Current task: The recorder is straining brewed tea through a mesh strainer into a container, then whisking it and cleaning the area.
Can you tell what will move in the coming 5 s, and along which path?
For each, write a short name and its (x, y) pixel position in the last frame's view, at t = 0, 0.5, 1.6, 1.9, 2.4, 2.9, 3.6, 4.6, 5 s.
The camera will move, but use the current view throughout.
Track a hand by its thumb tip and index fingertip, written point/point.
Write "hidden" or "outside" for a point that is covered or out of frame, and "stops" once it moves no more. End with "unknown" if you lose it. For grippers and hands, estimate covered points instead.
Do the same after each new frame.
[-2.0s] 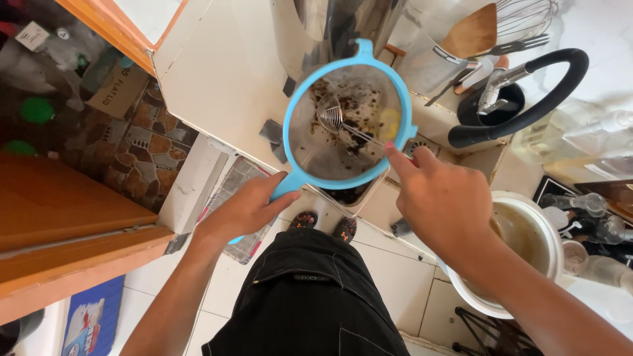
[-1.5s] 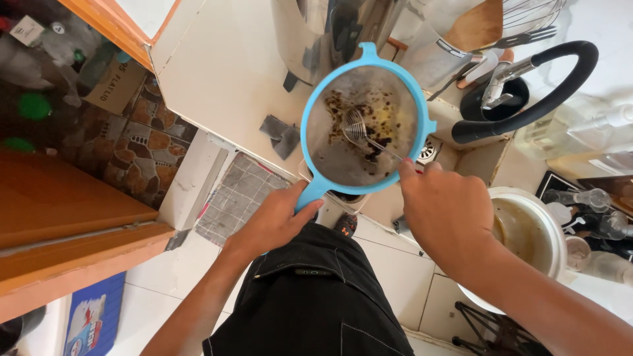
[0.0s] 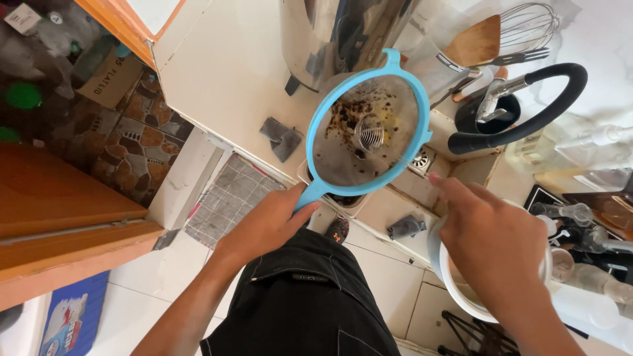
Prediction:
blue mesh strainer: (367, 133) (350, 118) (354, 118) (343, 136) (344, 140) (343, 114) (354, 117) (346, 110) (347, 116)
wire scoop with red handle: (404, 160) (395, 148) (382, 139) (374, 153) (395, 161) (345, 154) (379, 145) (371, 163) (375, 152)
left hand: (317, 205)/(310, 200) (308, 197)/(297, 198) (315, 197)/(304, 201) (301, 199)/(293, 199) (301, 203)/(297, 196) (313, 192)/(304, 196) (309, 191)/(302, 188) (309, 190)/(300, 187) (306, 191)/(301, 182)
right hand: (455, 209)/(434, 184) (447, 186)/(423, 161) (433, 172)/(412, 151) (417, 178)/(399, 163) (428, 187)/(417, 175) (361, 197)/(358, 176) (395, 198)/(390, 175) (393, 197)/(387, 177) (405, 186)/(394, 169)

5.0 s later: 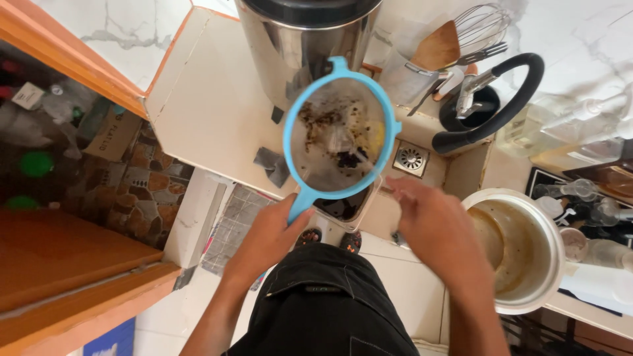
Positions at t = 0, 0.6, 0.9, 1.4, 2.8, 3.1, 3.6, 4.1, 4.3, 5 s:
blue mesh strainer: (338, 135) (332, 137) (336, 138) (332, 135) (333, 161) (322, 150) (308, 153) (295, 148) (309, 151) (401, 126)
wire scoop with red handle: (368, 166) (378, 167) (330, 176) (356, 163) (360, 188) (371, 191) (384, 213) (361, 195) (356, 199) (368, 222)
left hand: (310, 211)/(305, 203) (313, 216)/(308, 212) (322, 217)/(316, 213) (305, 210)/(295, 211) (282, 198)/(280, 192) (278, 201)/(275, 195) (263, 208)/(262, 200) (253, 212)/(251, 206) (266, 212)/(259, 211) (364, 166)/(363, 163)
right hand: (400, 194)/(389, 179) (400, 197)/(393, 183) (349, 205)/(343, 191) (387, 203)/(376, 180) (382, 223)/(374, 205) (393, 224)/(383, 203) (410, 245)/(395, 219) (381, 227)/(371, 204) (376, 230)/(363, 205) (395, 266)/(381, 236)

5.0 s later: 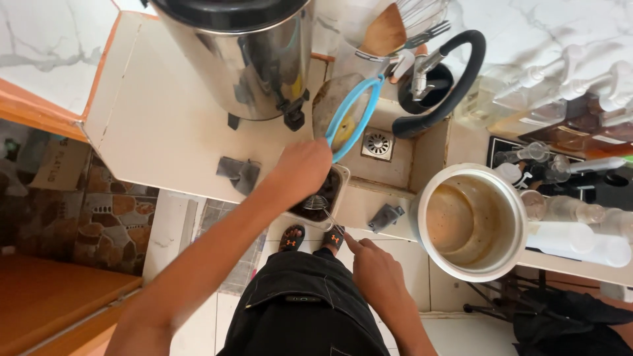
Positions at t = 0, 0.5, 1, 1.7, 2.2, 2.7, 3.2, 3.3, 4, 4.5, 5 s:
blue mesh strainer: (348, 117) (395, 161) (386, 150) stops
wire scoop with red handle: (330, 220) (331, 222) (318, 204) (324, 228) (330, 223) (337, 221) (336, 211) (338, 217) (330, 222) (334, 220) (340, 211)
left hand: (318, 163)/(317, 160) (375, 165)/(367, 157) (261, 190)/(265, 178) (263, 211)/(263, 202) (262, 213)/(263, 200) (263, 212)/(263, 199) (261, 211)/(263, 199) stops
right hand: (361, 260)/(345, 232) (353, 252)/(343, 238) (337, 236)/(329, 219) (346, 242)/(337, 234) (356, 241)/(349, 232) (365, 243)/(356, 229) (358, 227)/(344, 212) (358, 229)/(346, 217) (356, 241)/(346, 228) (363, 240)/(352, 227) (372, 240)/(358, 222)

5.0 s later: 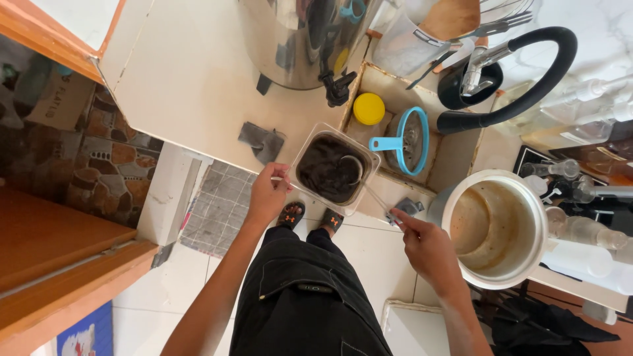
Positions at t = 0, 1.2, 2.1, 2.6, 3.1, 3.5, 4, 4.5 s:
wire scoop with red handle: (377, 197) (355, 206) (375, 200) (373, 202) (375, 201) (372, 204) (375, 195) (369, 196)
small gray cloth: (261, 141) (261, 141) (267, 134) (346, 115) (363, 132) (387, 156) (300, 162) (334, 209)
left hand: (287, 180)/(288, 168) (285, 179)/(287, 168) (275, 148)/(278, 132) (345, 133)/(362, 125) (352, 139)/(369, 136) (376, 152)/(388, 152) (299, 174)/(303, 159) (341, 236)/(356, 222)
right hand: (408, 231)/(394, 211) (380, 226)/(369, 214) (396, 238)/(390, 217) (394, 240)/(389, 219) (394, 238)/(390, 217) (391, 239)/(386, 219) (393, 231)/(392, 213) (389, 228)/(386, 210)

